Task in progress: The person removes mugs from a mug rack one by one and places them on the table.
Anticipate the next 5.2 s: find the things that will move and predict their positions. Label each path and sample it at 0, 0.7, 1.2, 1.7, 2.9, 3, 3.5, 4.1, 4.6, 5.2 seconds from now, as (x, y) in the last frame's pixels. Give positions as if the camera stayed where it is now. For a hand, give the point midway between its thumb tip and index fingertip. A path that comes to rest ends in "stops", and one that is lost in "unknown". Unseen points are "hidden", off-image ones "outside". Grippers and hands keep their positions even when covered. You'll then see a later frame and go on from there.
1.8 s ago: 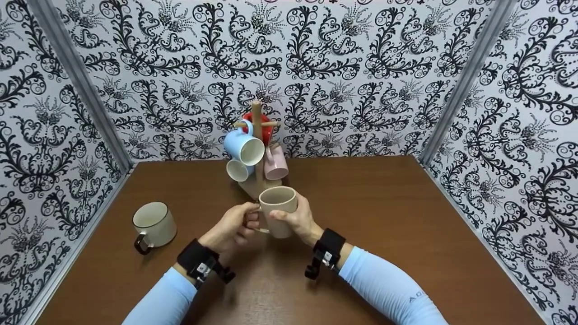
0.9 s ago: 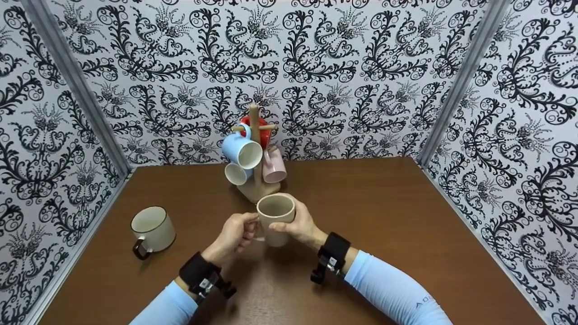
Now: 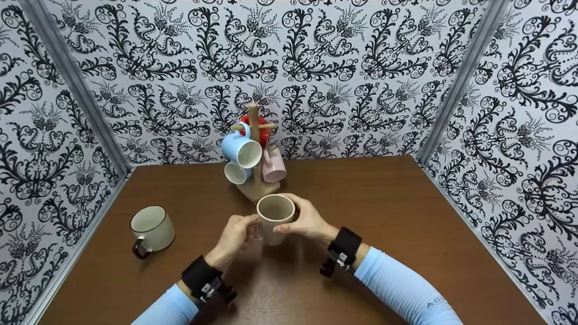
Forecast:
beige ceramic mug: (275, 218) (263, 212) (254, 208) (245, 205) (216, 206) (213, 207) (202, 212) (195, 213) stops
left hand: (257, 230) (246, 227) (242, 224) (232, 223) (210, 224) (207, 225) (196, 230) (191, 230) (190, 230) (186, 232)
right hand: (275, 216) (293, 207) (304, 212) (311, 218) (313, 219) (313, 221) (313, 222) (311, 224) stops

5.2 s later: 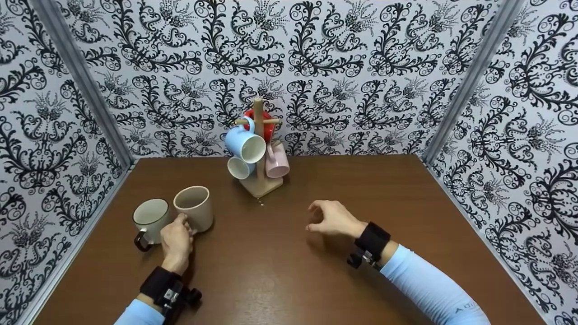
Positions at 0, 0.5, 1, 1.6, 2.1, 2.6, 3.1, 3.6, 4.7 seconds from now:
left hand: (189, 225) (190, 229) (187, 229) (176, 227) (205, 197) (234, 150) (237, 123) (242, 121) (243, 124)
right hand: (310, 222) (308, 223) (308, 224) (307, 220) (302, 209) (297, 175) (283, 130) stops

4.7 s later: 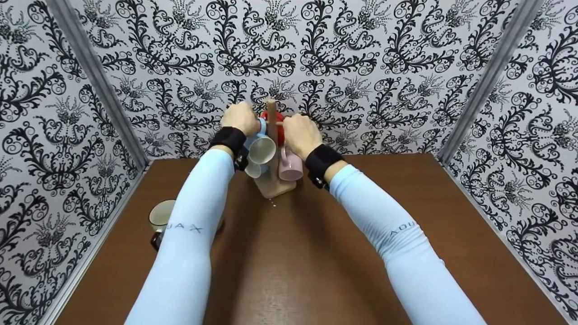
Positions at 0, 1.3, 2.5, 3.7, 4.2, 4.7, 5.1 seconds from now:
red mug with white inside: (279, 129) (286, 118) (297, 139) stops
left hand: (255, 125) (261, 123) (263, 115) (282, 133) (273, 132) (273, 129) (274, 137)
right hand: (291, 131) (278, 133) (299, 120) (297, 119) (298, 122) (298, 122) (307, 121)

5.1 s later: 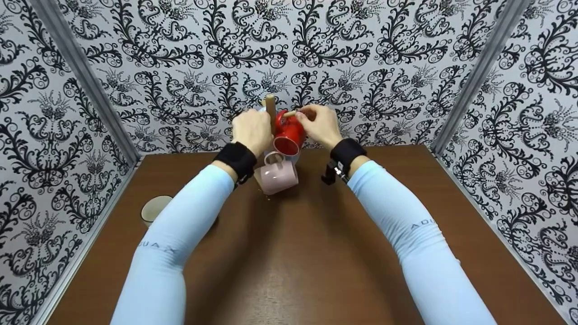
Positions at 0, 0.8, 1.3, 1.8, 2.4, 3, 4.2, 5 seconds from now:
left hand: (266, 131) (262, 136) (264, 177) (282, 219) (286, 235) (285, 244) (287, 257) (288, 257)
right hand: (300, 114) (304, 125) (297, 124) (303, 128) (299, 131) (298, 127) (298, 118) (305, 115)

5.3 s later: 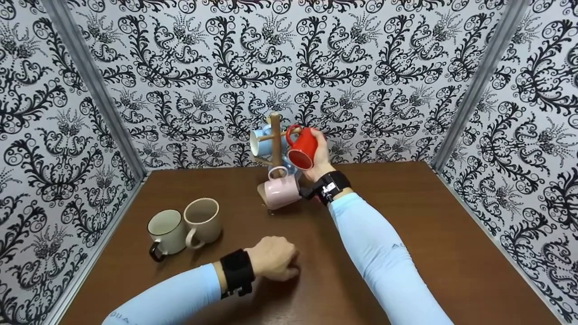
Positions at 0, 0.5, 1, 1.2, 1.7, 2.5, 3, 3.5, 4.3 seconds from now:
red mug with white inside: (304, 149) (306, 148) (307, 147) (308, 147) (307, 148) (309, 154) (309, 158) (312, 163) (309, 173)
left hand: (292, 271) (293, 269) (292, 268) (293, 264) (297, 260) (298, 255) (297, 249) (300, 243) (299, 222)
right hand: (310, 132) (312, 131) (315, 130) (315, 129) (315, 129) (315, 138) (313, 142) (316, 150) (308, 161)

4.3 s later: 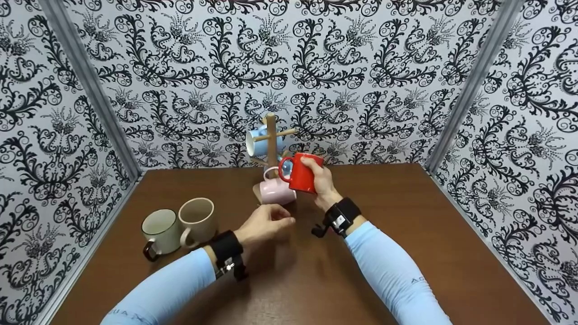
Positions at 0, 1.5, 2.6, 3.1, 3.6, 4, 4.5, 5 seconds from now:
red mug with white inside: (304, 173) (301, 195) (299, 204) (297, 207) (296, 209) (295, 210) (295, 207) (292, 206)
left hand: (293, 223) (286, 203) (283, 205) (279, 212) stops
right hand: (304, 162) (296, 186) (293, 195) (292, 200) stops

